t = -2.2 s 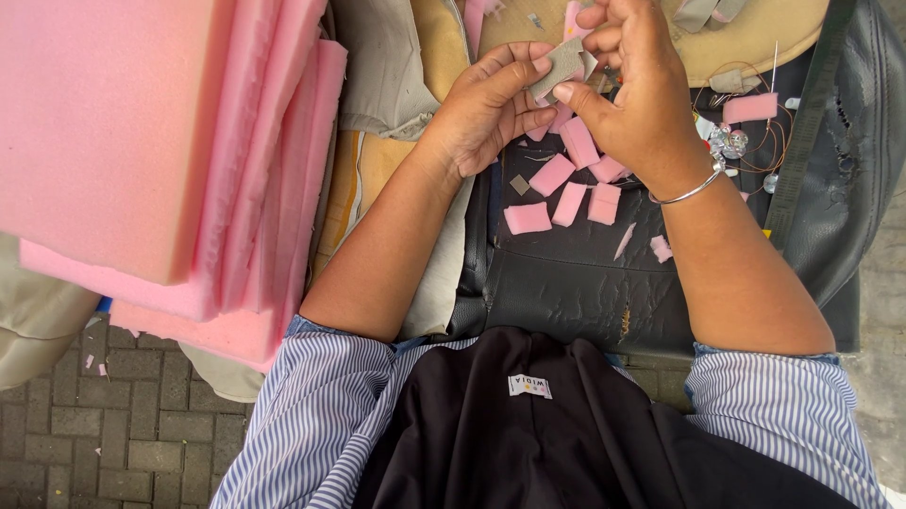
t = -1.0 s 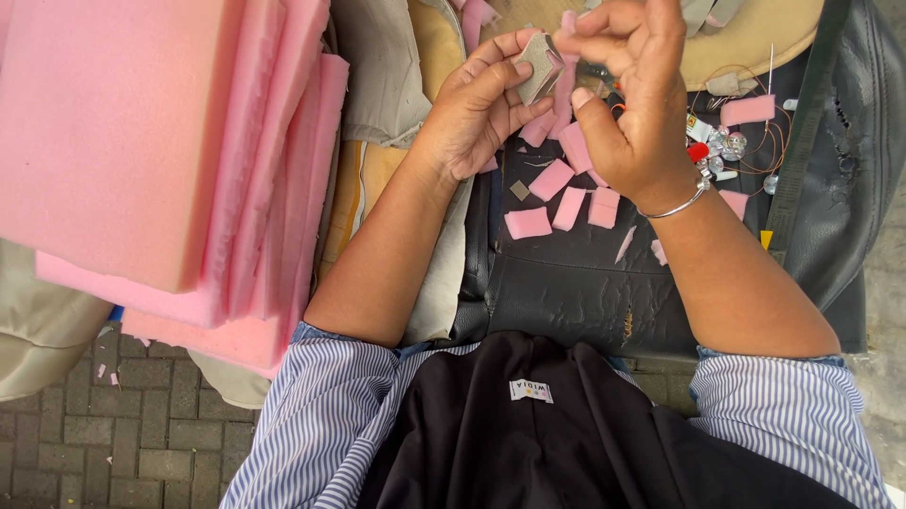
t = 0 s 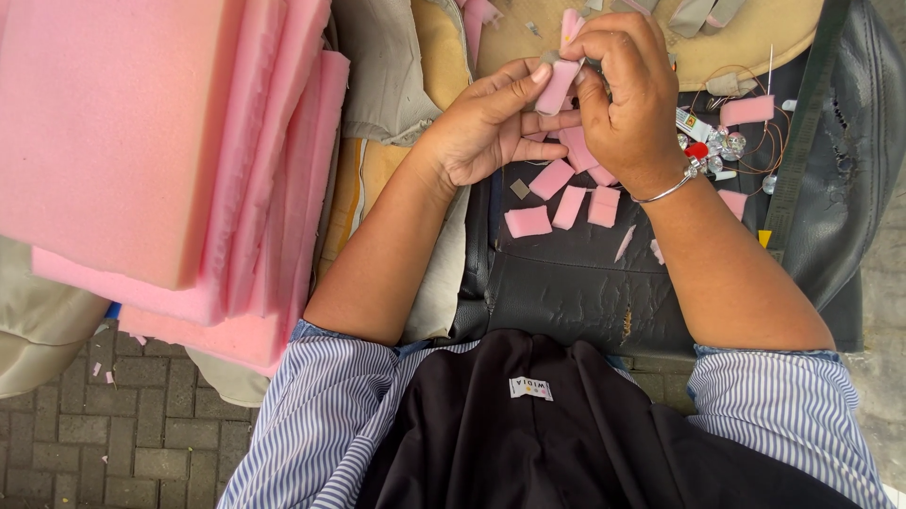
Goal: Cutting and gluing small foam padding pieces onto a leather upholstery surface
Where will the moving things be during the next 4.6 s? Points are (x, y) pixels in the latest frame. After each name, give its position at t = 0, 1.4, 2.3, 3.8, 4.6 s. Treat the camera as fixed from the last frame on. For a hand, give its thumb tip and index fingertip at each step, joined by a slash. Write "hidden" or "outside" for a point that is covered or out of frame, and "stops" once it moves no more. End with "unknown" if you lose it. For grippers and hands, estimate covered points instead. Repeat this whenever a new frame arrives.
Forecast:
pink foam pad wrapped in grey leather: (559, 85) (519, 48) (517, 44) (522, 47) (497, 28)
scissors with black and orange handles: (636, 80) (636, 80) (636, 80) (661, 24) (585, 52)
Castol glue tube with red nozzle: (691, 124) (646, 97) (666, 76) (611, 115) (611, 115)
left hand: (545, 73)/(567, 63) (534, 64)/(523, 27) (532, 60)/(522, 24) (536, 64)/(527, 29) (507, 46)/(497, 11)
right hand: (587, 54)/(571, 52) (632, 110)/(648, 51) (665, 87)/(673, 37) (691, 28)/(703, 16) (594, 88)/(563, 32)

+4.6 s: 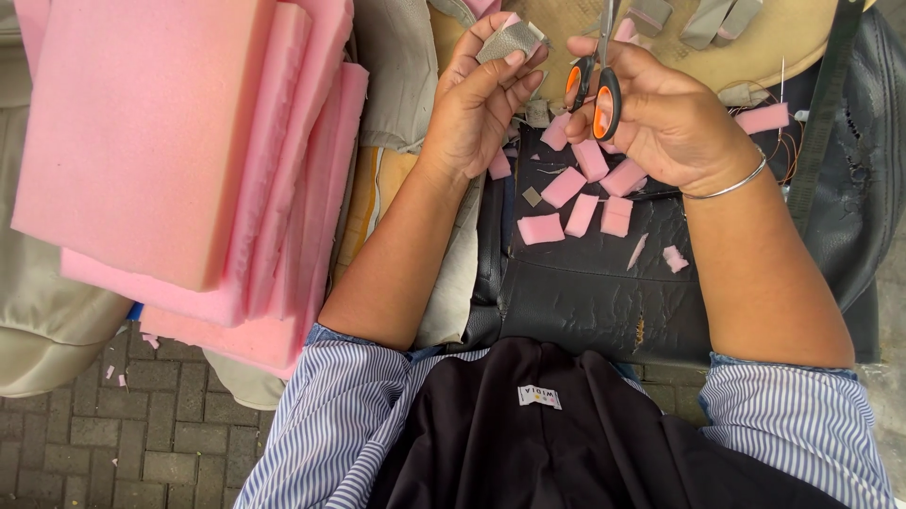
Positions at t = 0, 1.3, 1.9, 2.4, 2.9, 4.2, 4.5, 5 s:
pink foam pad wrapped in grey leather: (510, 41) (518, 52) (509, 72) (509, 78) (512, 89) (530, 52) (535, 51) (538, 52)
scissors with black and orange handles: (600, 64) (572, 72) (568, 88) (567, 93) (567, 103) (657, 53) (647, 63) (643, 63)
left hand: (520, 58)/(510, 24) (525, 69)/(518, 27) (497, 68)/(520, 41) (496, 75)/(529, 48) (499, 92)/(540, 60) (545, 70)/(536, 35) (547, 73)/(537, 27) (548, 70)/(538, 27)
right hand: (604, 99)/(574, 45) (561, 115)/(577, 83) (571, 129)/(572, 86) (588, 120)/(574, 100) (566, 138)/(576, 112) (672, 75)/(672, 52) (680, 94)/(662, 63) (664, 83)/(658, 40)

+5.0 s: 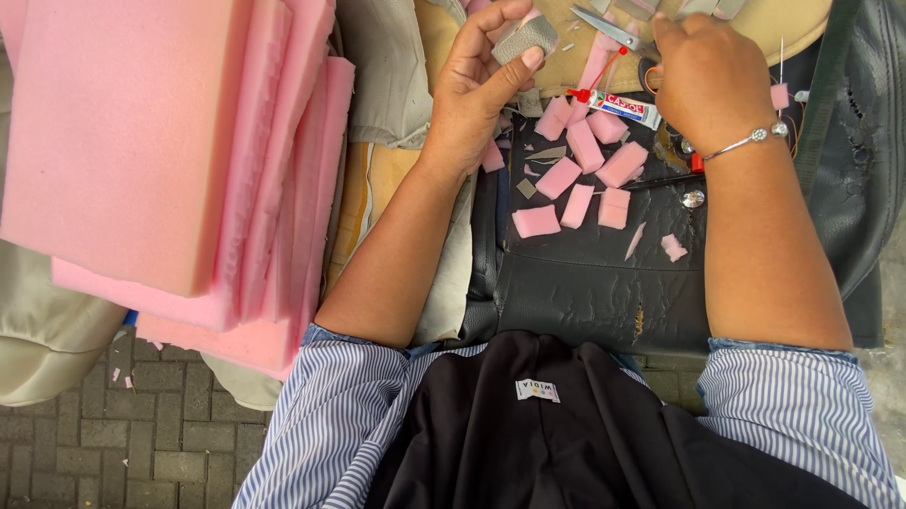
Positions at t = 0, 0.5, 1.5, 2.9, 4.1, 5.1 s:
pink foam pad wrapped in grey leather: (524, 38) (526, 51) (548, 58) (537, 68) (519, 52) (522, 54)
scissors with black and orange handles: (636, 45) (682, 40) stops
Castol glue tube with red nozzle: (621, 107) (621, 107) (621, 107) (621, 107) (606, 66) (610, 46)
left hand: (534, 57)/(523, 12) (531, 56)/(533, 24) (553, 75)/(555, 40) (535, 55)/(543, 50) (513, 38)/(525, 25) (521, 45)/(531, 29)
right hand: (657, 65)/(650, 21) (554, 81)/(555, 31) (564, 64)/(573, 35) (592, 51)/(589, 45) (584, 77)/(606, 59) (622, 58)/(624, 71)

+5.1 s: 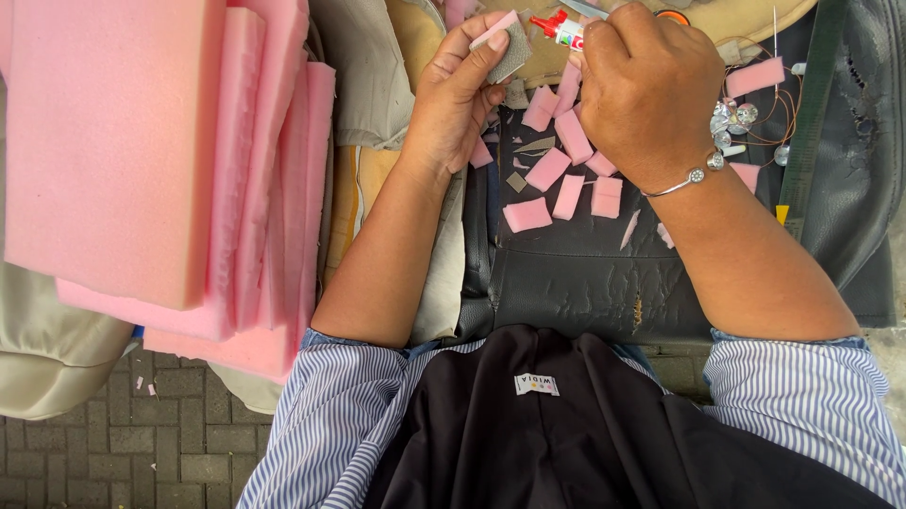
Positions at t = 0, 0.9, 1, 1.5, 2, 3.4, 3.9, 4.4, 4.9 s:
Castol glue tube with red nozzle: (572, 35) (570, 43) (570, 41) (570, 36) (595, 12) (572, 19) (607, 6) (623, 35) (596, 84)
right hand: (603, 43)/(605, 57) (592, 38)/(602, 62) (592, 39)/(603, 63) (609, 44)/(610, 65) (602, 28)/outside (599, 25)/outside (605, 13)/outside (615, 17)/(619, 4) (598, 46)/(581, 7)

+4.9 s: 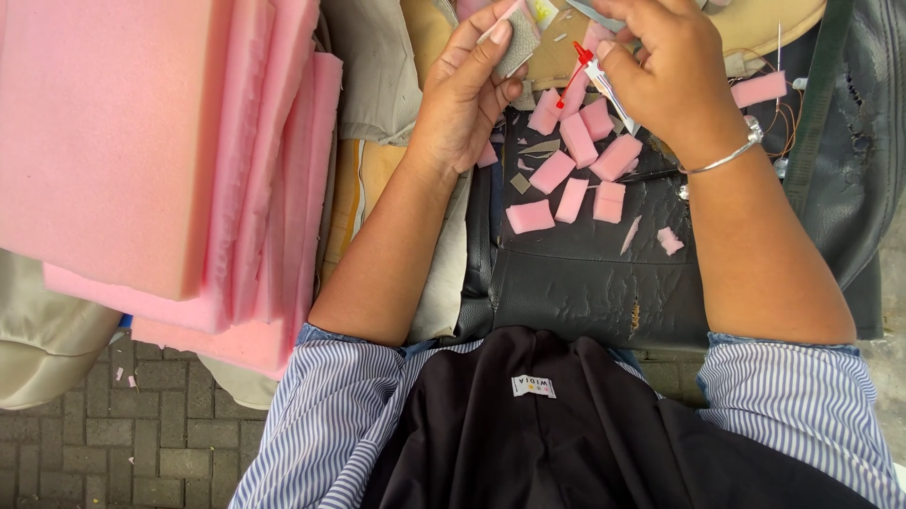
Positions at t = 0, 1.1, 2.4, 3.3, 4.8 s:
pink foam pad wrapped in grey leather: (514, 37) (518, 47) (541, 45) (541, 50) (584, 26)
left hand: (504, 30)/(519, 9) (512, 37)/(528, 14) (536, 59)/(522, 7) (538, 61)/(529, 9) (530, 55)/(520, 10)
right hand: (610, 50)/(595, 10) (560, 86)/(538, 31) (582, 45)/(588, 21) (573, 43)/(583, 20) (599, 36)/outside

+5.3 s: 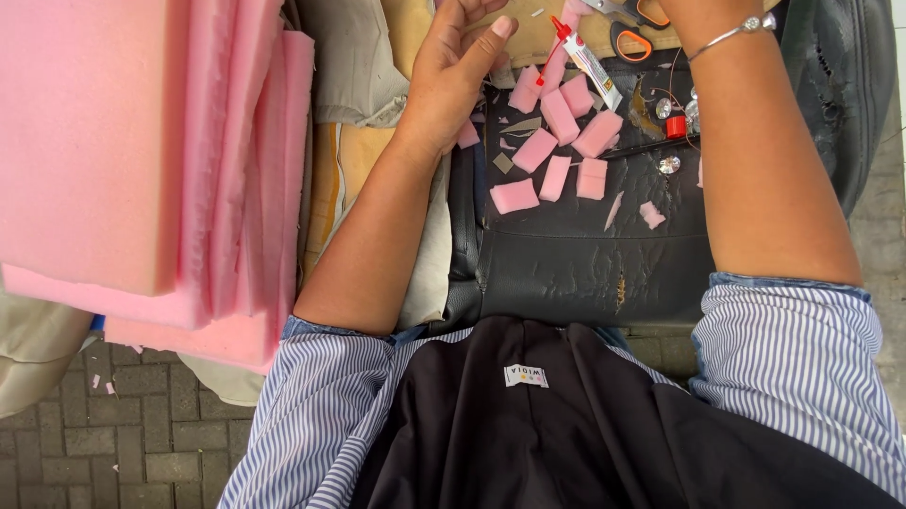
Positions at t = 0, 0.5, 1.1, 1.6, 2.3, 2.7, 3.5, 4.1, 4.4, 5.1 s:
Castol glue tube with red nozzle: (590, 66) (590, 66) (590, 66) (590, 66) (590, 66) (590, 66) (660, 48) (599, 35) (647, 17) hidden
wide pink foam block: (514, 197) (513, 202) (589, 206) stops
small pink foam block: (534, 150) (519, 160) hidden hidden hidden hidden hidden hidden hidden hidden
narrow pink foam block: (555, 178) (587, 190) (625, 203) stops
creased pink foam block: (592, 178) (615, 192) (653, 215) (682, 221) stops
small pink foam block: (559, 116) (575, 126) (593, 137) (687, 84) (628, 116) (646, 141) hidden hidden hidden hidden
small pink foam block: (597, 133) (603, 128) (632, 145) (673, 170) stops
small pink foam block: (527, 89) (516, 105) hidden hidden hidden hidden hidden hidden hidden hidden
left hand: (503, 25)/outside (456, 25)/(436, 47) (458, 110)/(466, 84) (555, 142)/(556, 103) (554, 129)/(564, 104) (577, 169)/(590, 152) (577, 84)/(562, 33) (484, 3)/outside (553, 103)/(556, 93) (554, 149)/(558, 144)

